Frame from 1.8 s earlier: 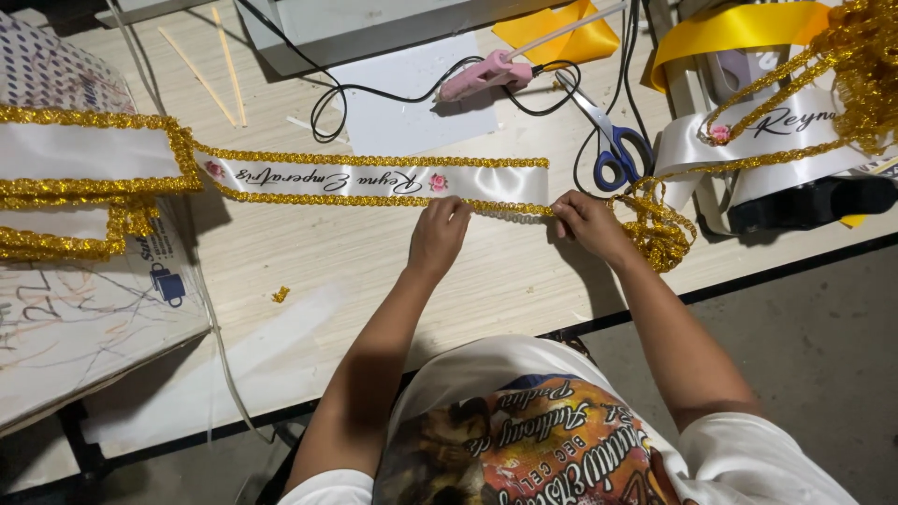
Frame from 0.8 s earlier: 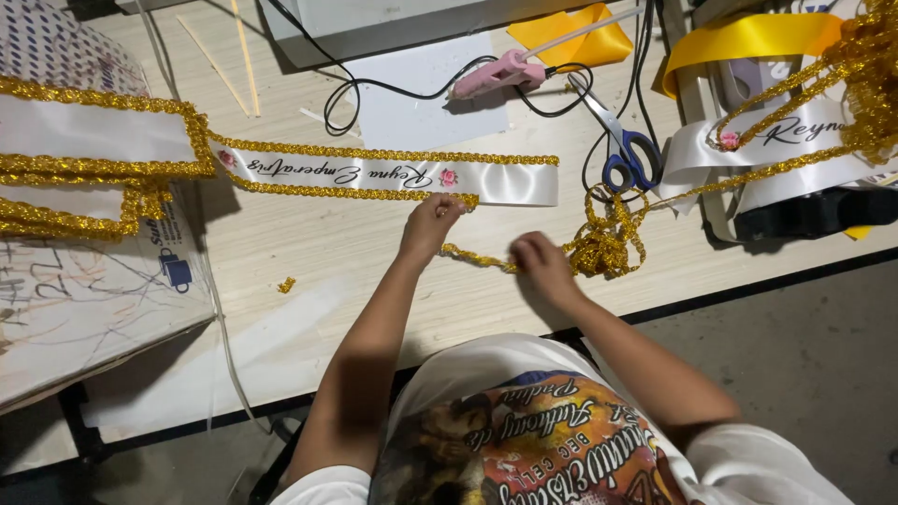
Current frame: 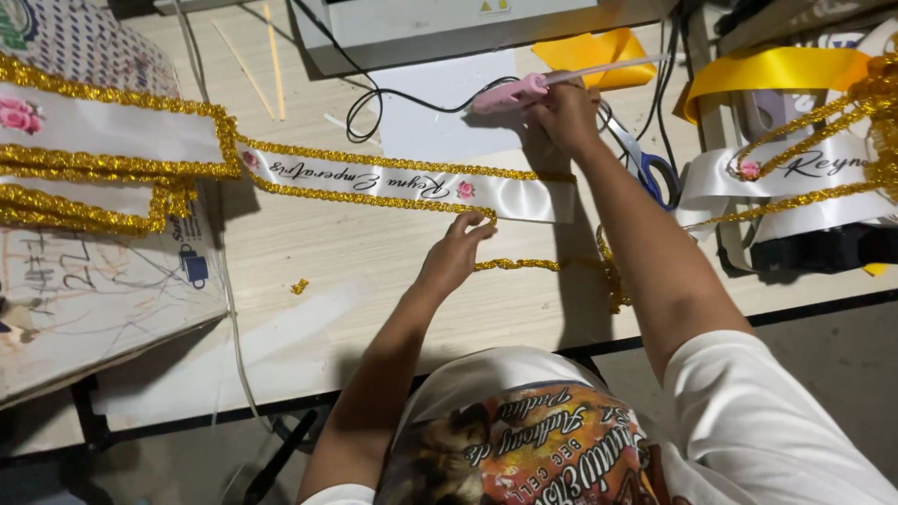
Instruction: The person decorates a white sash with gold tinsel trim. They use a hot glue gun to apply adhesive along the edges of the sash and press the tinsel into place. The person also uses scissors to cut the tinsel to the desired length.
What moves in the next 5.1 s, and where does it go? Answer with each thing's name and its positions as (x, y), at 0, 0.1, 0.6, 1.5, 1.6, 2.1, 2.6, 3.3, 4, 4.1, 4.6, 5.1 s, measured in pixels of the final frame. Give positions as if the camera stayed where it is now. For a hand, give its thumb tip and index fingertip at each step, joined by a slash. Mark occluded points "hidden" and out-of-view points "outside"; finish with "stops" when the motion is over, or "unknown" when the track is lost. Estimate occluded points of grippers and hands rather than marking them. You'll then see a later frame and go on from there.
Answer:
gold tinsel trim strand: (608, 269) (611, 270) (615, 268) (627, 267) (627, 267) (624, 267) (632, 265) (631, 266) (630, 268) (630, 268) (629, 269) (634, 263)
pink hot glue gun: (514, 94) (506, 92) (520, 97) (521, 172) (519, 172) (518, 173) (532, 176) (564, 177) (583, 180) (585, 180) (589, 184) (627, 93)
left hand: (476, 242)/(491, 231) (477, 238)/(488, 226) (489, 221)/(473, 222) (488, 219)/(474, 210) (487, 219)/(474, 210) (487, 219)/(474, 210) stops
right hand: (530, 112)/(537, 91) (526, 108)/(533, 85) (544, 113)/(533, 99) (535, 188)/(531, 175) (534, 188)/(528, 173) (530, 188)/(531, 180) (546, 188)/(546, 179) (577, 189)/(569, 176) (593, 195)/(582, 177) (595, 194)/(581, 176) (602, 201)/(602, 185) (621, 120)/(623, 119)

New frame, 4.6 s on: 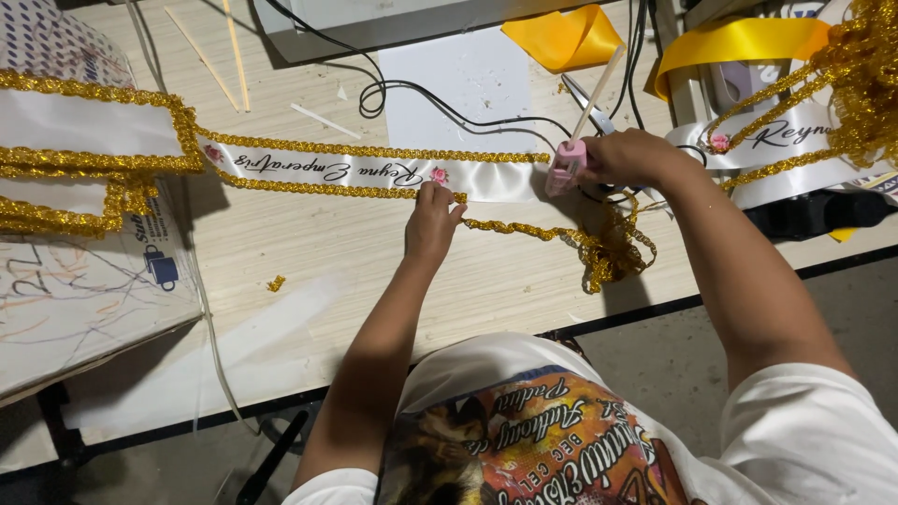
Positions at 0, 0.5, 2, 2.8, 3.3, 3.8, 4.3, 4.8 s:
gold tinsel trim strand: (610, 250) (615, 244) (613, 244) (627, 231) (636, 226) (649, 223) (648, 223) (642, 231)
pink hot glue gun: (567, 166) (600, 71) (520, 50) stops
left hand: (464, 209)/(449, 200) (461, 209)/(446, 201) (450, 205)/(448, 194) (454, 216)/(472, 191) stops
right hand: (581, 183)/(580, 167) (596, 99)/(598, 99) (455, 240)/(455, 233) (532, 233)/(539, 219) (544, 211)/(549, 209) (562, 199)/(567, 199) (559, 198)/(568, 198) (558, 202)/(557, 192)

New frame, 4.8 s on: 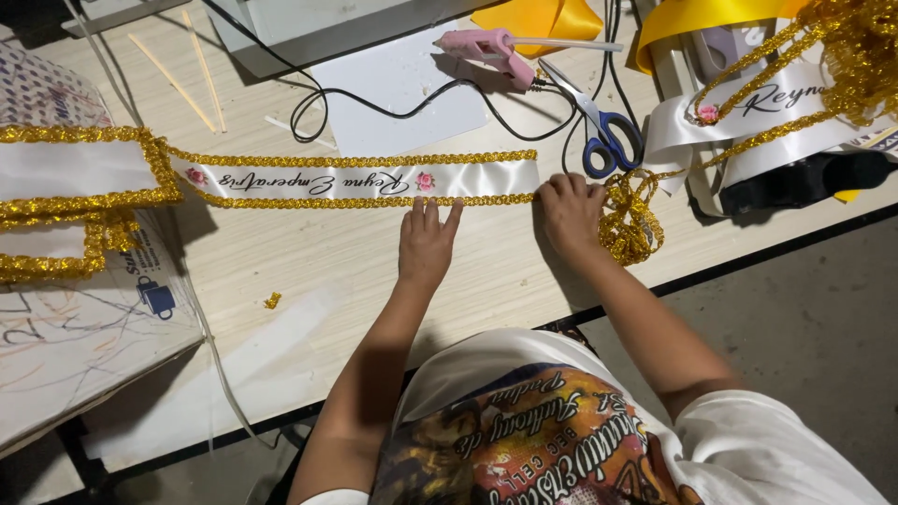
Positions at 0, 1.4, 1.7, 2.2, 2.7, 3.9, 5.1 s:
left hand: (440, 223)/(457, 198) (458, 234)/(464, 201) (458, 231)/(464, 199) (457, 231)/(467, 202) (459, 231)/(456, 202) (457, 232)/(454, 202) (450, 229)/(449, 203)
right hand: (545, 199)/(544, 189) (514, 232)/(507, 212) (521, 225)/(520, 206) (538, 218)/(539, 201) (539, 218)/(540, 199) (533, 221)/(541, 197) (512, 190)/(506, 189)

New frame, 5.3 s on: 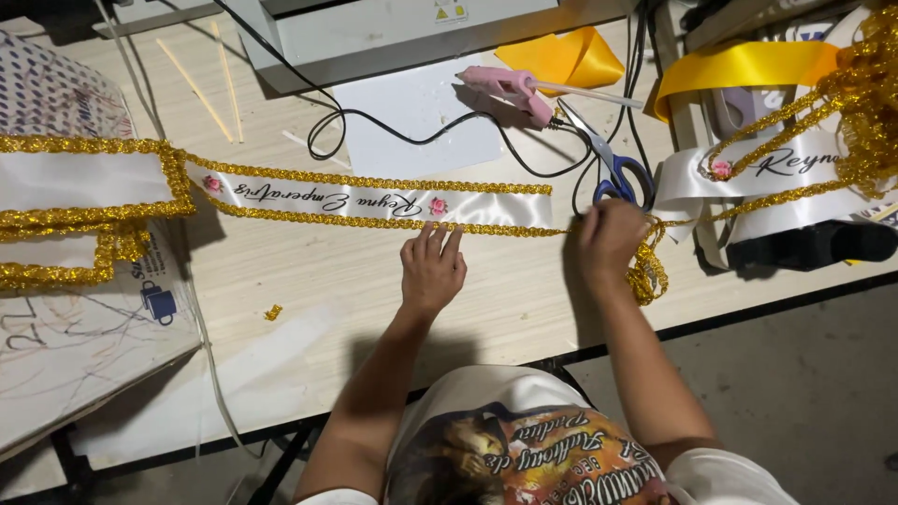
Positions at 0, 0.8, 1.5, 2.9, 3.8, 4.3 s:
white satin sash with gold edging: (370, 202) (376, 206) (383, 207) (416, 206) (422, 215) (421, 213)
gold tinsel trim strand: (645, 267) (635, 266) (644, 271) (677, 279) (680, 291) (638, 302)
left hand: (457, 252)/(458, 227) (461, 255)/(467, 228) (445, 238)/(443, 216) (538, 219)/(539, 227) (557, 224)/(561, 229) (552, 218)/(551, 229)
right hand: (596, 204)/(593, 211) (528, 256)/(532, 256) (551, 231)/(563, 220) (596, 236)/(608, 209) (599, 230)/(622, 188) (635, 215)/(633, 185)

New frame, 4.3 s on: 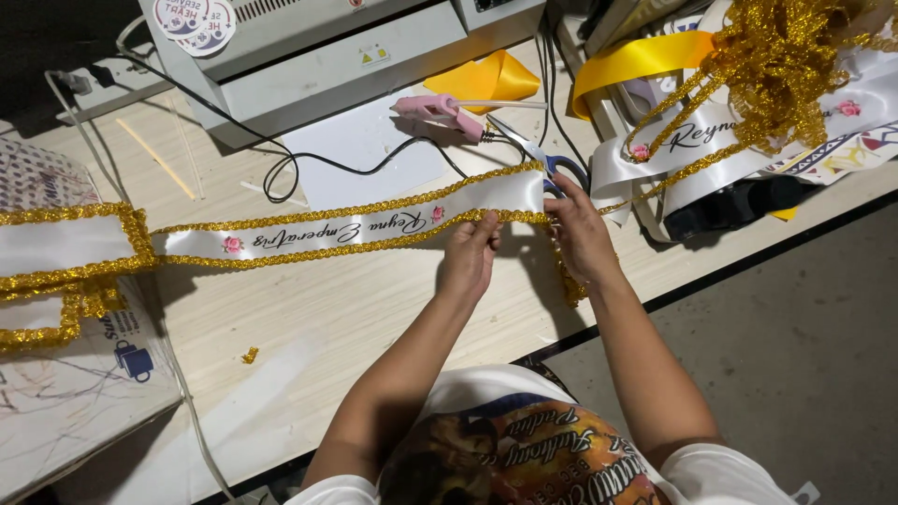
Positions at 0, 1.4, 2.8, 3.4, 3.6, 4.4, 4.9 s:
white satin sash with gold edging: (368, 230) (349, 201) (369, 205) (351, 181) (357, 178) (213, 133) (242, 217)
gold tinsel trim strand: (572, 278) (573, 261) (577, 256) (571, 251) (567, 255) (555, 258) (532, 239)
left hand: (489, 216)/(491, 227) (389, 207)/(394, 204) (441, 205)/(449, 216) (294, 199)/(303, 203) (264, 204)/(275, 198) outside (307, 252)/(311, 242)
right hand: (559, 200)/(556, 176) (556, 203)/(575, 159) (583, 219)/(607, 172) (607, 191)/(629, 145) (611, 186)/(634, 139) (590, 174)/(608, 132) (403, 195)/(414, 157)

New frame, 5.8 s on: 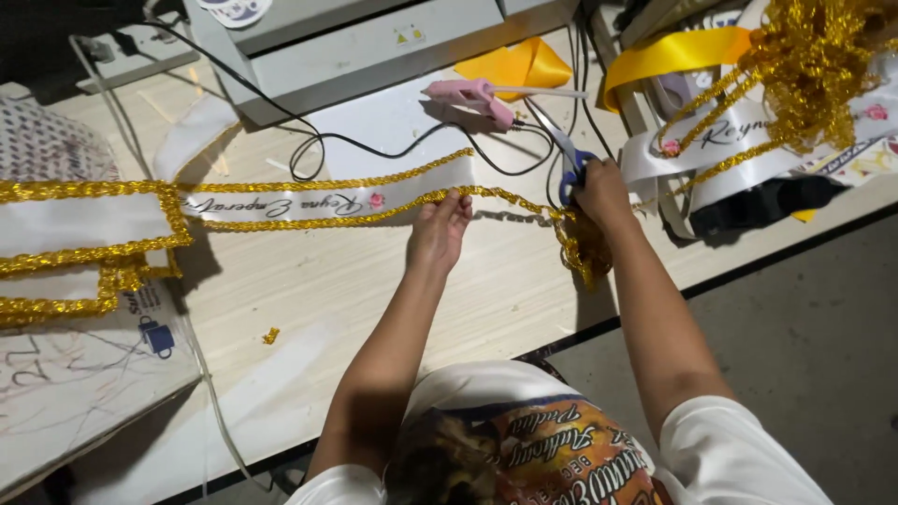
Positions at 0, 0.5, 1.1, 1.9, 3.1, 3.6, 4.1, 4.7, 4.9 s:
white satin sash with gold edging: (309, 206) (315, 201) (323, 206) (326, 209) (333, 212) (333, 217) (336, 216) (333, 222) (341, 219)
gold tinsel trim strand: (581, 244) (572, 233) (585, 232) (584, 231) (580, 227) (579, 225) (579, 225) (572, 222) (572, 222)
blue-handled scissors: (570, 157) (611, 202) (504, 245) (501, 242) (497, 244) (500, 243) (501, 237) (624, 172) (608, 177)
left hand: (453, 192)/(452, 195) (459, 180)/(458, 185) (461, 178)/(463, 181) (462, 180)/(490, 173) (474, 187)/(484, 181) (478, 196)/(483, 185) (485, 198)/(487, 188) (481, 195)/(480, 182) (494, 197)/(493, 185)
right hand: (575, 190)/(588, 170) (588, 229)/(594, 200) (516, 286)/(495, 269) (516, 283)/(492, 266) (511, 290)/(492, 270) (515, 288)/(492, 268) (518, 279)/(491, 263) (627, 204)/(639, 179) (611, 205)/(623, 183)

